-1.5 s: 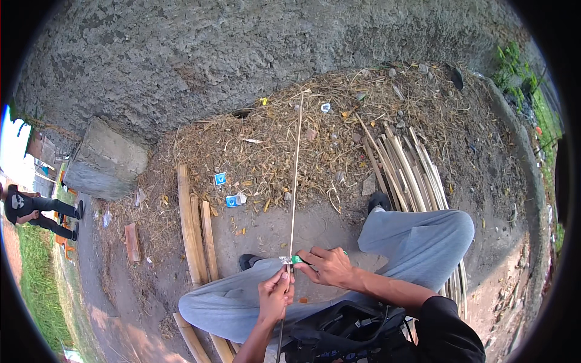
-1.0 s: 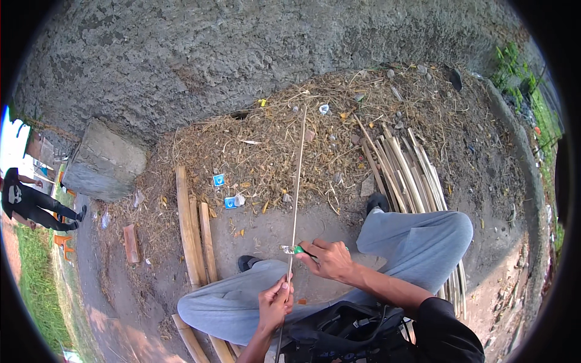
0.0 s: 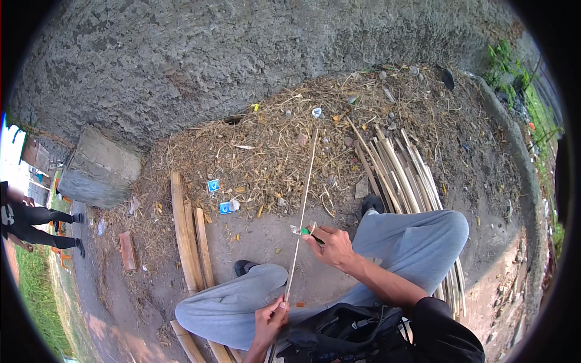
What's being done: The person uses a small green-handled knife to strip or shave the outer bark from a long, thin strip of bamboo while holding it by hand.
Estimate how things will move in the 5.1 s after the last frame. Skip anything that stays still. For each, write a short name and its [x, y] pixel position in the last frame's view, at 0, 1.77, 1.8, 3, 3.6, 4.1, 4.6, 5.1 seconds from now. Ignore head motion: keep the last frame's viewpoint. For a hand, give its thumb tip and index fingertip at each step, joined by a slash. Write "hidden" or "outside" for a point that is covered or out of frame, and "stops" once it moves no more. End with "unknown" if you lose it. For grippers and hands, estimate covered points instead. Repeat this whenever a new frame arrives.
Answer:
long thin bamboo strip: [297, 245] [279, 241] [279, 241] [293, 235] [300, 240] [310, 254] [276, 226] [292, 229]
small green-handled knife: [305, 231] [313, 217] [313, 219] [295, 250] [312, 215] [342, 185] [327, 203] [308, 227]
left hand: [284, 305]/[289, 296] [274, 316]/[278, 313] [275, 309]/[279, 306] [285, 267]/[295, 269] [281, 296]/[290, 299] [264, 339]/[269, 346] [271, 302]/[277, 299] [282, 258]/[298, 256]
right hand: [306, 238]/[310, 230] [314, 221]/[316, 214] [313, 225]/[314, 217] [298, 257]/[300, 248] [313, 221]/[317, 214] [341, 189]/[344, 189] [324, 206]/[323, 200] [307, 233]/[310, 225]

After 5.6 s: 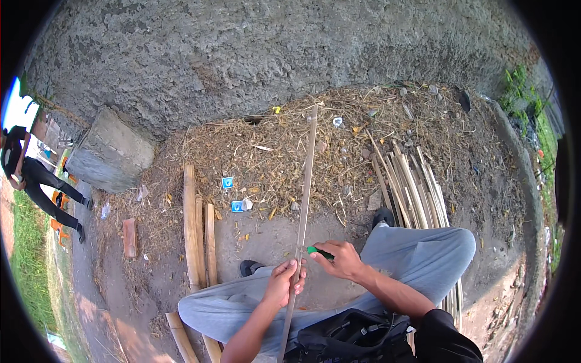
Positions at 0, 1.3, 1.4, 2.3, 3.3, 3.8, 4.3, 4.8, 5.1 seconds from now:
long thin bamboo strip: [301, 234] [316, 240] [317, 240] [322, 263] [304, 249] [302, 239] [313, 246] [321, 270] [324, 267]
small green-handled knife: [312, 250] [323, 232] [326, 227] [357, 199] [338, 221] [304, 268] [322, 235] [351, 206] [359, 199]
left hand: [292, 261]/[304, 262] [300, 272]/[308, 280] [300, 276]/[308, 284] [276, 340]/[276, 353] [287, 302]/[296, 303] [290, 280]/[300, 286] [295, 296]/[304, 303] [282, 336]/[284, 355] [287, 337]/[286, 345]
right hand: [314, 256]/[316, 248] [322, 240]/[327, 232] [324, 236]/[329, 228] [356, 201]/[359, 198] [336, 228]/[340, 224] [306, 275]/[306, 265] [322, 241]/[324, 235] [352, 208]/[353, 205] [358, 203]/[360, 202]

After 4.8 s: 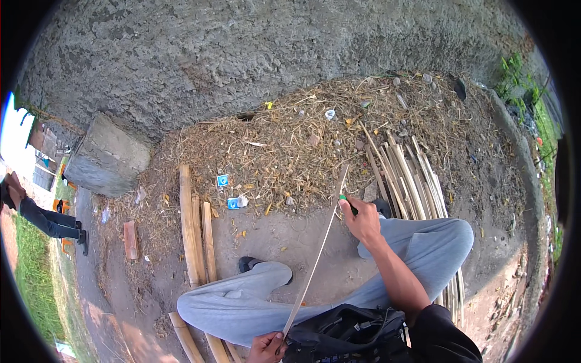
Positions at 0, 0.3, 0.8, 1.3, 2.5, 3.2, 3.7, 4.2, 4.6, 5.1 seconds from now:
long thin bamboo strip: [315, 265] [319, 261] [312, 252] [315, 261] [294, 239] [301, 239] [292, 234] [302, 220] [312, 226] [322, 253]
small green-handled knife: [343, 199] [351, 192] [335, 208] [351, 191] [315, 225] [319, 227] [299, 244] [299, 251] [317, 224] [354, 190]
left hand: [279, 332]/[282, 350] [284, 332]/[284, 341] [271, 334]/[273, 345] [268, 344]/[270, 354] [283, 266]/[295, 263] [287, 260]/[299, 257] [280, 257]/[291, 258] [285, 261]/[294, 268] [291, 271]/[299, 279] [273, 322]/[279, 332]
right hand: [344, 202]/[346, 199] [350, 196]/[353, 194] [335, 211]/[338, 207] [351, 194]/[354, 196] [314, 232]/[317, 225] [320, 235]/[323, 228] [304, 249]/[304, 239] [302, 260]/[303, 249] [316, 233]/[321, 226] [354, 195]/[357, 193]

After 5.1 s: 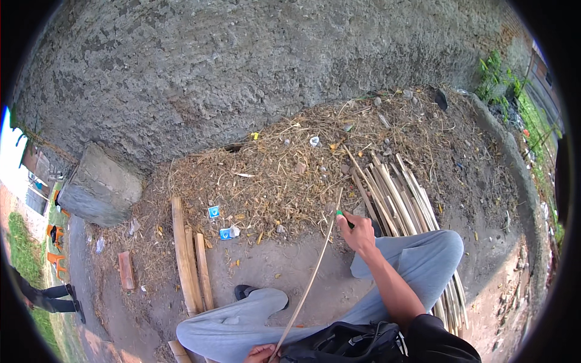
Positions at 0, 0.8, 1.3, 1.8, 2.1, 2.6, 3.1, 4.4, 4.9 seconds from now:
long thin bamboo strip: [313, 277] [280, 261] [286, 263] [286, 255] [291, 253] [291, 251] [306, 271] [284, 260] [282, 262]
small green-handled knife: [340, 214] [312, 241] [293, 267] [291, 274] [296, 264] [295, 264] [324, 227] [312, 239] [298, 262]
left hand: [271, 345]/[278, 354] [272, 286]/[281, 289] [281, 286]/[290, 287] [279, 286]/[288, 290] [283, 290]/[292, 293] [281, 297]/[289, 301] [285, 332]/[294, 332] [275, 321]/[281, 312] [279, 281]/[287, 279]
right hand: [340, 219]/[344, 216] [313, 247]/[314, 242] [297, 274]/[297, 265] [295, 280]/[296, 272] [298, 271]/[300, 262] [296, 270]/[299, 261] [322, 235]/[325, 227] [313, 245]/[316, 239] [299, 268]/[300, 260]

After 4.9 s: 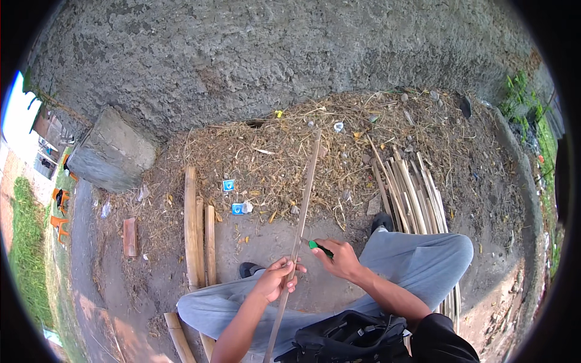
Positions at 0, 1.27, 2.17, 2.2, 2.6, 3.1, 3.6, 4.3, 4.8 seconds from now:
long thin bamboo strip: [297, 243] [315, 246] [304, 266] [304, 266] [303, 272] [308, 282] [296, 289] [293, 241] [298, 238]
small green-handled knife: [314, 245] [325, 230] [323, 230] [323, 231] [324, 229] [339, 217] [370, 201] [306, 260] [304, 260]
left hand: [292, 263]/[299, 261] [299, 282]/[306, 287] [274, 329]/[280, 338] [273, 331]/[279, 341] [268, 339]/[276, 351] [272, 358]/outside outside [286, 268]/[293, 274] [289, 266]/[296, 274]
right hand: [314, 251]/[316, 243] [324, 237]/[328, 230] [323, 236]/[327, 228] [322, 236]/[326, 228] [324, 235]/[327, 228] [337, 223]/[340, 218] [367, 200]/[369, 204] [308, 268]/[307, 257] [307, 267]/[307, 257]

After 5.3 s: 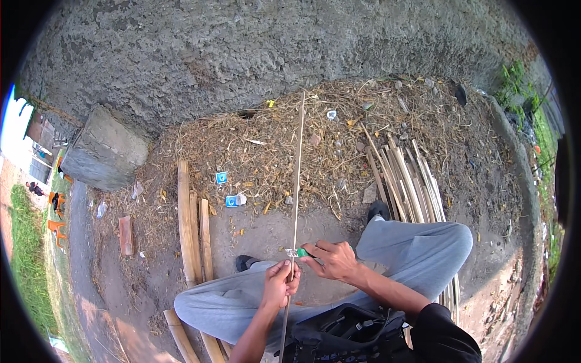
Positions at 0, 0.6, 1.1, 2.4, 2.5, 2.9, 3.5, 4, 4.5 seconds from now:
long thin bamboo strip: [295, 227] [311, 237] [310, 258] [291, 237] [292, 237] [303, 230] [302, 229] [304, 227] [317, 236]
small green-handled knife: [301, 252] [325, 215] [339, 199] [322, 231] [314, 238] [310, 246] [307, 247] [309, 241] [337, 204]
left hand: [287, 261]/[297, 270] [290, 288]/[296, 298] [272, 331]/[277, 341] [291, 277]/[295, 279] [290, 271]/[294, 272] [293, 254]/[304, 259] [293, 256]/[302, 264] [295, 260]/[303, 268] [290, 292]/[297, 302]
right hand: [305, 259]/[305, 248] [321, 227]/[324, 218] [340, 205]/[341, 198] [322, 237]/[323, 227] [317, 244]/[317, 233] [313, 254]/[313, 243] [309, 256]/[311, 245] [310, 249]/[315, 240] [335, 211]/[339, 203]

